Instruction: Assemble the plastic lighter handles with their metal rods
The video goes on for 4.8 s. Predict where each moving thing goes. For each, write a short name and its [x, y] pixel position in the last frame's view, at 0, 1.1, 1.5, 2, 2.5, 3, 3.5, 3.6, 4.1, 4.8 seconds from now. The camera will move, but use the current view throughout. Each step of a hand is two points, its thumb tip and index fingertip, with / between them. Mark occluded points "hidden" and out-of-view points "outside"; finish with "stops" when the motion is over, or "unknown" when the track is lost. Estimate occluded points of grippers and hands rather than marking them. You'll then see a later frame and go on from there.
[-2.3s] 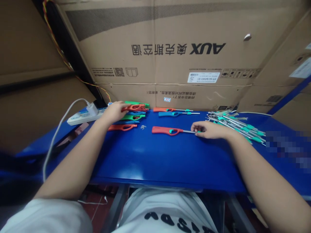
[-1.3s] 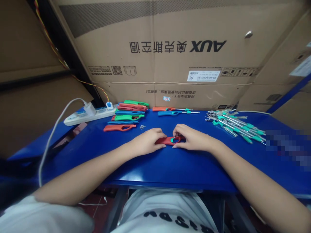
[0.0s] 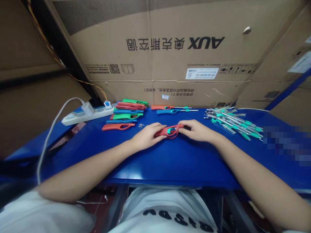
red plastic lighter handle: [167, 132] [162, 126] [163, 130] [152, 125] [155, 122] [158, 121] [161, 125] [163, 127] [164, 128] [165, 130]
metal lighter rod with green parts: hidden [179, 129] [179, 127] [189, 120] [177, 122] [173, 129] [173, 145] [176, 137] [198, 114] [167, 140]
left hand: [167, 137]/[169, 128] [164, 132]/[161, 125] [165, 135]/[161, 134] [153, 127]/[149, 127] [168, 126]/[166, 128] [167, 128]/[167, 126] [161, 134]/[165, 123] [161, 134]/[166, 125] [162, 132]/[165, 124] [165, 135]/[165, 125]
right hand: [177, 129]/[178, 132] [178, 132]/[178, 131] [179, 127]/[178, 130] [190, 120]/[193, 125] [178, 121]/[181, 126] [176, 131]/[173, 133] [174, 150]/[176, 145] [180, 138]/[182, 135] [195, 113]/[197, 118] [167, 142]/[171, 139]

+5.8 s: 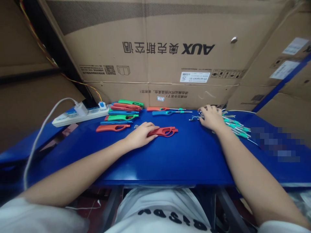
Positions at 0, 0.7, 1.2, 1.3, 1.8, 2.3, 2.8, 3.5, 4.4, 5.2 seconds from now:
red plastic lighter handle: [162, 131] [161, 130] [162, 131] [162, 131] [163, 132] [163, 132] [163, 131] [153, 122] [128, 103] [126, 102]
blue plastic lighter handle: [162, 113] [162, 113] [162, 113] [162, 113] [162, 113] [162, 113] [162, 113] [162, 113] [163, 117] [163, 133]
metal lighter rod with green parts: [183, 111] [183, 111] [183, 111] [183, 111] [183, 111] [183, 111] [183, 111] [183, 111] [179, 118] hidden
left hand: [157, 135]/[161, 129] [156, 134]/[159, 128] [157, 135]/[159, 128] [157, 135]/[159, 128] [158, 136]/[161, 129] [157, 135]/[159, 129] [158, 135]/[160, 128] [145, 125]/[146, 120] [133, 106]/[134, 101] [160, 137]/[161, 131]
right hand: [201, 116]/[200, 112] [210, 136]/[209, 130] [198, 121]/[199, 120] [187, 126]/[186, 122] [176, 129]/[176, 130] [176, 132]/[176, 132] [177, 133]/[177, 132] [174, 130]/[174, 126] [177, 119]/[176, 119] [171, 141]/[173, 131]

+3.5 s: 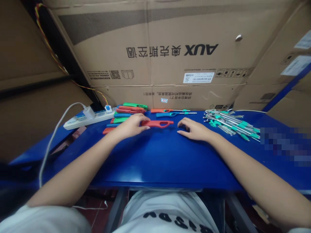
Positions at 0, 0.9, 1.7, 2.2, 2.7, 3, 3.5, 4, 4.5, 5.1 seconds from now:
red plastic lighter handle: [157, 124] [133, 106] [130, 105] stops
blue plastic lighter handle: [166, 115] [167, 119] [168, 135] [168, 135] [168, 136] [169, 136] [161, 122] [162, 134] [159, 128] [156, 125]
metal lighter rod with green parts: [188, 113] [183, 119] hidden hidden hidden hidden [176, 132] [175, 129] [179, 123] [172, 125]
left hand: [149, 127]/[150, 122] [138, 108]/[139, 103] [164, 139]/[166, 132] [164, 139]/[167, 131] [164, 140]/[166, 133] [165, 140]/[167, 135] [162, 129]/[159, 125] [167, 140]/[163, 136] [160, 132]/[159, 131] [166, 130]/[163, 130]
right hand: [179, 131]/[178, 127] [181, 121]/[180, 120] [175, 142]/[178, 132] [175, 142]/[179, 133] [174, 143]/[176, 134] [175, 140]/[176, 134] [178, 131]/[181, 133] [176, 128]/[176, 129] [182, 125]/[182, 128] [177, 126]/[172, 126]

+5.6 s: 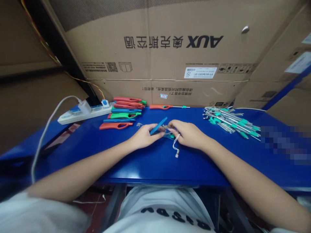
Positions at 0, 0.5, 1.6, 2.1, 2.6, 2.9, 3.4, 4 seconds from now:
blue plastic lighter handle: [158, 126] [159, 131] [166, 134] [163, 136] [135, 100] [128, 96] stops
orange plastic lighter handle: [159, 106] [159, 106] [159, 106] [159, 106] [159, 106] [159, 106] [159, 115] [163, 129]
metal lighter rod with green parts: [175, 137] [172, 137] [218, 113] hidden hidden hidden hidden hidden
left hand: [166, 134]/[166, 131] [162, 140]/[163, 131] [163, 139]/[167, 130] [158, 141]/[161, 131] [131, 105]/[132, 101] [124, 99]/[125, 96] [149, 113]/[150, 104] [160, 134]/[165, 126]
right hand: [171, 131]/[170, 130] [172, 139]/[172, 137] [217, 115]/[215, 111] [222, 120]/[222, 111] unknown

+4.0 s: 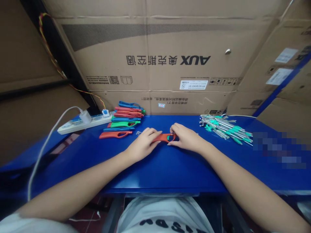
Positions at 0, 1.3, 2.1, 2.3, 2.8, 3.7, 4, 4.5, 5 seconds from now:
orange plastic lighter handle: [163, 137] [165, 141] [162, 133] [151, 125] [159, 140] [152, 128] [151, 133] [150, 126] [160, 137]
metal lighter rod with green parts: hidden hidden [173, 134] [173, 135] [173, 134] [173, 124] [165, 133] [189, 112] [208, 118]
small green plastic trigger: [169, 138] [170, 142] [168, 138] [167, 137] [166, 141] [166, 125] [161, 133] [172, 147] [172, 147]
left hand: [160, 141]/[164, 134] [161, 144]/[165, 138] [161, 139]/[161, 133] [155, 131]/[154, 129] [161, 144]/[157, 142] [161, 132]/[159, 135] [163, 136]/[164, 137] [154, 137]/[156, 129] [158, 143]/[162, 134]
right hand: [169, 145]/[171, 135] [170, 147]/[172, 139] [173, 134]/[175, 139] [174, 133]/[174, 137] [172, 134]/[173, 136] [175, 123]/[178, 130] [165, 137]/[163, 136] [190, 116]/[189, 118] [202, 119]/[205, 117]

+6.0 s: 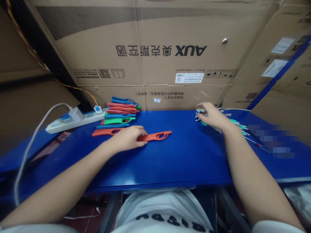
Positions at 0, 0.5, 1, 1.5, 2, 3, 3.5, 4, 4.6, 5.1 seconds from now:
orange plastic lighter handle: [155, 137] [158, 137] [158, 136] [129, 102] [121, 101] stops
orange plastic lighter handle: [107, 132] [107, 132] [107, 132] [107, 132] [107, 132] [108, 132] [136, 135] [166, 138] [165, 135] [166, 133]
orange handle shell half: hidden hidden hidden hidden hidden hidden hidden hidden [170, 127] [172, 148]
left hand: [145, 142]/[148, 138] [153, 140]/[154, 135] [155, 139]/[155, 134] [123, 106]/[123, 103] [118, 102]/[117, 98] [99, 136]/[103, 132] unknown
right hand: [197, 116]/[196, 108] [167, 143]/[169, 137] [166, 142]/[165, 137] [173, 132]/[181, 133] [175, 134]/[180, 134] [175, 134]/[179, 134] [173, 123]/[172, 124] [177, 142]/[178, 138] [179, 125]/[181, 129] [180, 134]/[186, 136]

